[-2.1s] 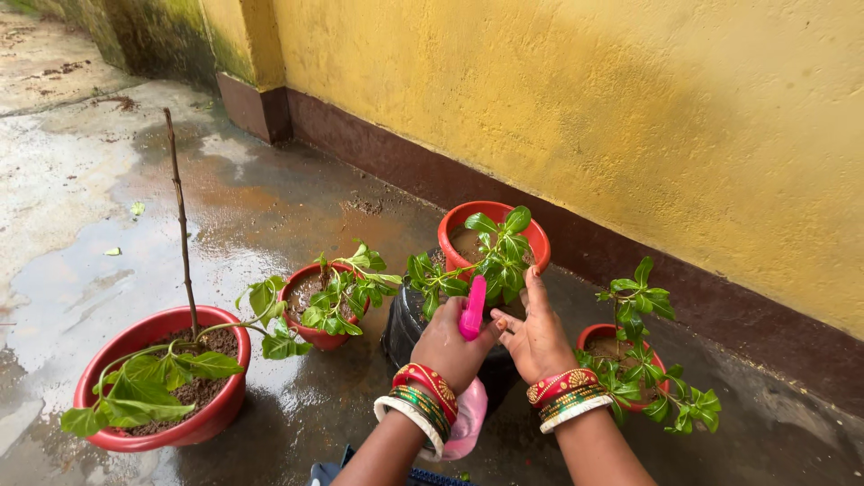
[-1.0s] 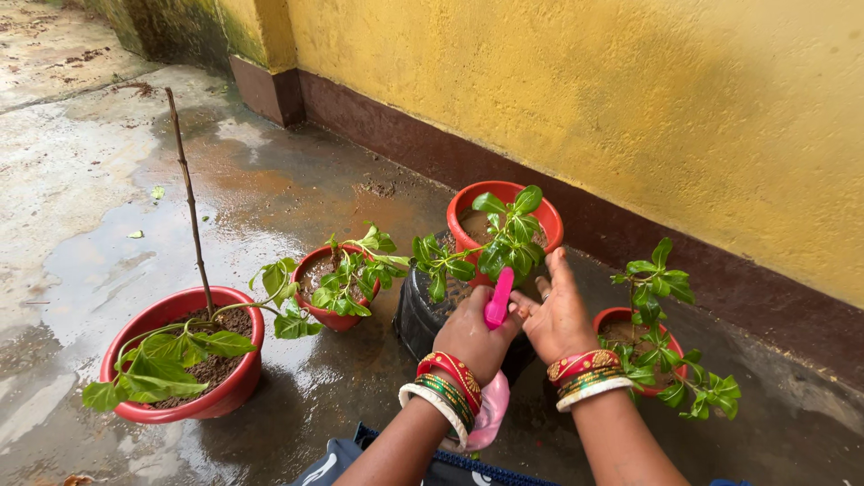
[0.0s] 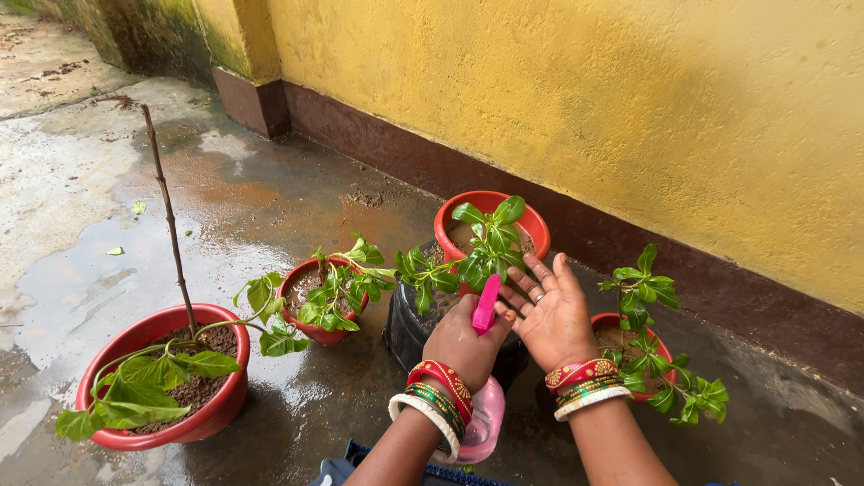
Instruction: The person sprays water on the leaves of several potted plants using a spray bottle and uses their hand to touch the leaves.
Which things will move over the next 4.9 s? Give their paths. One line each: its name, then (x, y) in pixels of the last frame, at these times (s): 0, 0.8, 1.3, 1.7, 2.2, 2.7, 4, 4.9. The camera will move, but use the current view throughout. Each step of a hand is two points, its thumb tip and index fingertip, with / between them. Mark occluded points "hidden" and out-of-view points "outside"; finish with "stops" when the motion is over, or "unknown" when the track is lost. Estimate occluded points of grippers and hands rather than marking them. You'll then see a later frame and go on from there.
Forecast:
pink spray bottle: (483, 319) (462, 305) (461, 303) (460, 304) (462, 309) (461, 306) (465, 306) (456, 309)
left hand: (509, 314)/(486, 311) (492, 290)/(470, 296) (490, 292)/(471, 292) (489, 294)/(473, 288) (493, 302)/(476, 292) (491, 298)/(470, 298) (494, 298)/(469, 300) (485, 297)/(464, 299)
right hand: (565, 256)/(525, 256) (526, 264)/(527, 244) (538, 258)/(502, 257) (546, 253)/(507, 247) (550, 253)/(505, 248) (554, 252)/(509, 245) (550, 257)/(516, 247) (551, 259)/(515, 247)

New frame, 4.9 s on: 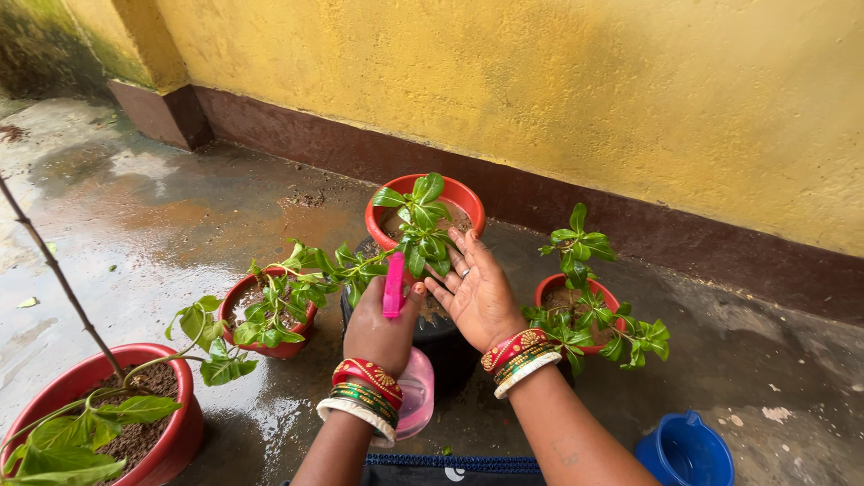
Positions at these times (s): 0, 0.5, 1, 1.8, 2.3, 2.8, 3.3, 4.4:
right hand: (477, 236)/(446, 228) (473, 236)/(444, 231) (462, 247)/(439, 232) (426, 277)/(433, 237) (428, 262)/(435, 223) (438, 253)/(424, 233) (467, 247)/(442, 233) (468, 244)/(435, 238)

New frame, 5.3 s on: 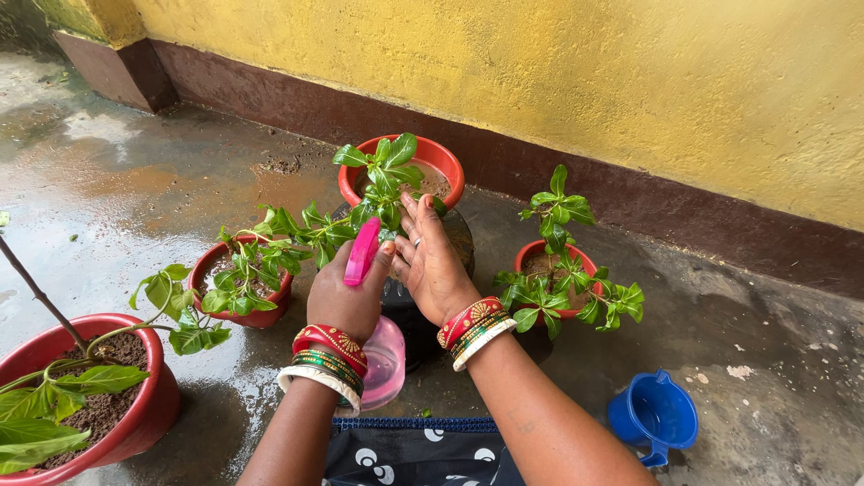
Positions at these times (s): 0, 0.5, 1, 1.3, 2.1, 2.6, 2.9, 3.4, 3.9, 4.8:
pink spray bottle: (356, 269) (356, 270) (340, 267) (339, 264) (353, 263) (352, 266) (353, 267) (346, 268) (348, 268) (356, 268)
left hand: (387, 247)/(373, 258) (386, 246)/(370, 253) (368, 238)/(354, 247) (369, 235)/(354, 243) (379, 241)/(366, 253) (381, 245)/(364, 255) (384, 245)/(369, 255) (377, 240)/(364, 248) (376, 241)/(360, 257) (388, 242)/(377, 252)
right hand: (436, 201)/(404, 197) (437, 202)/(404, 197) (440, 198)/(406, 196) (389, 218)/(398, 180) (381, 263)/(390, 224) (393, 247)/(398, 218) (409, 229)/(429, 199) (422, 215)/(405, 198) (418, 215)/(402, 196) (416, 212)/(398, 196)

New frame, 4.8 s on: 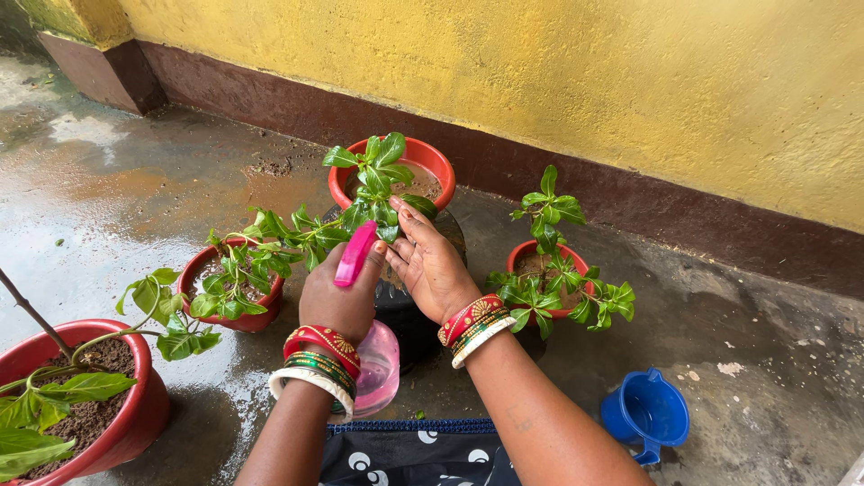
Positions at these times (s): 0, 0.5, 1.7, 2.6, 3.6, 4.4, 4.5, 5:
pink spray bottle: (348, 270) (330, 270) (324, 260) (361, 268) (367, 273) stops
left hand: (380, 243)/(369, 253) (360, 241)/(346, 255) (353, 216)/(343, 222) (408, 277)/(365, 200) (389, 288)/(378, 250) stops
right hand: (408, 213)/(390, 197) (413, 213)/(395, 196) (398, 248)/(390, 238) (415, 251)/(404, 246) (423, 222)/(417, 213) (435, 210)/(409, 209) (428, 213)/(401, 214) (435, 211)/(413, 208)

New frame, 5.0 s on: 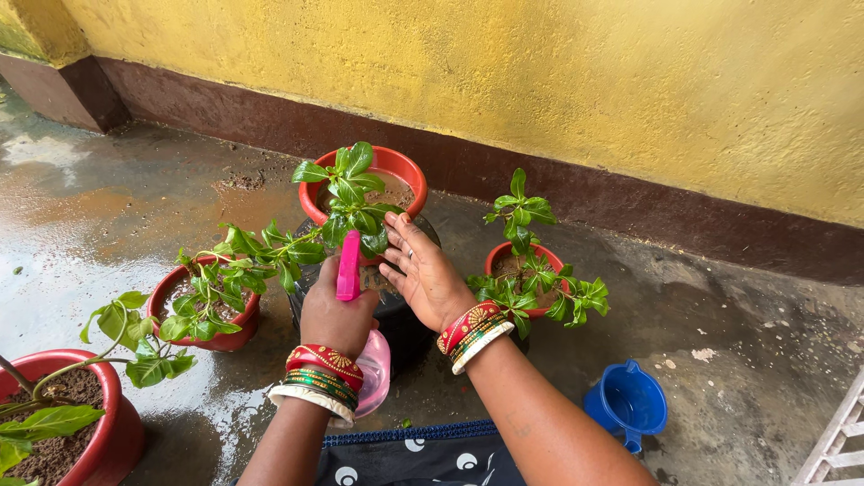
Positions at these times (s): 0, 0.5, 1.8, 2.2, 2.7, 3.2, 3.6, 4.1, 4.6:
left hand: (369, 294)/(355, 266) (381, 298)/(376, 273) (372, 291)/(366, 263) (379, 296)/(372, 266) (372, 289)/(359, 257) (374, 288)/(367, 256) (375, 291)/(372, 264) (366, 285)/(361, 264) (363, 285)/(355, 256)

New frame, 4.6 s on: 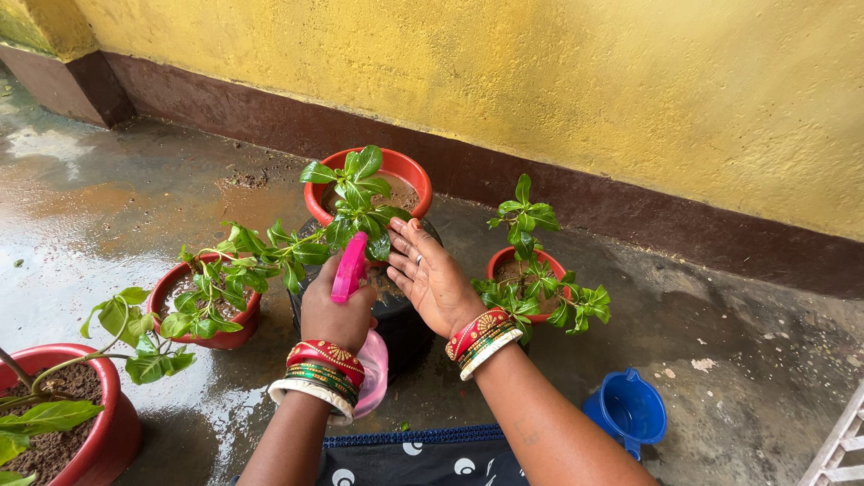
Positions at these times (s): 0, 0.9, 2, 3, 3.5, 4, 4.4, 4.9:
left hand: (367, 287)/(359, 258) (369, 288)/(363, 263) (369, 288)/(358, 250) (372, 298)/(371, 275) (369, 289)/(365, 264) (360, 285)/(357, 263) (369, 288)/(367, 272) (363, 286)/(356, 262)

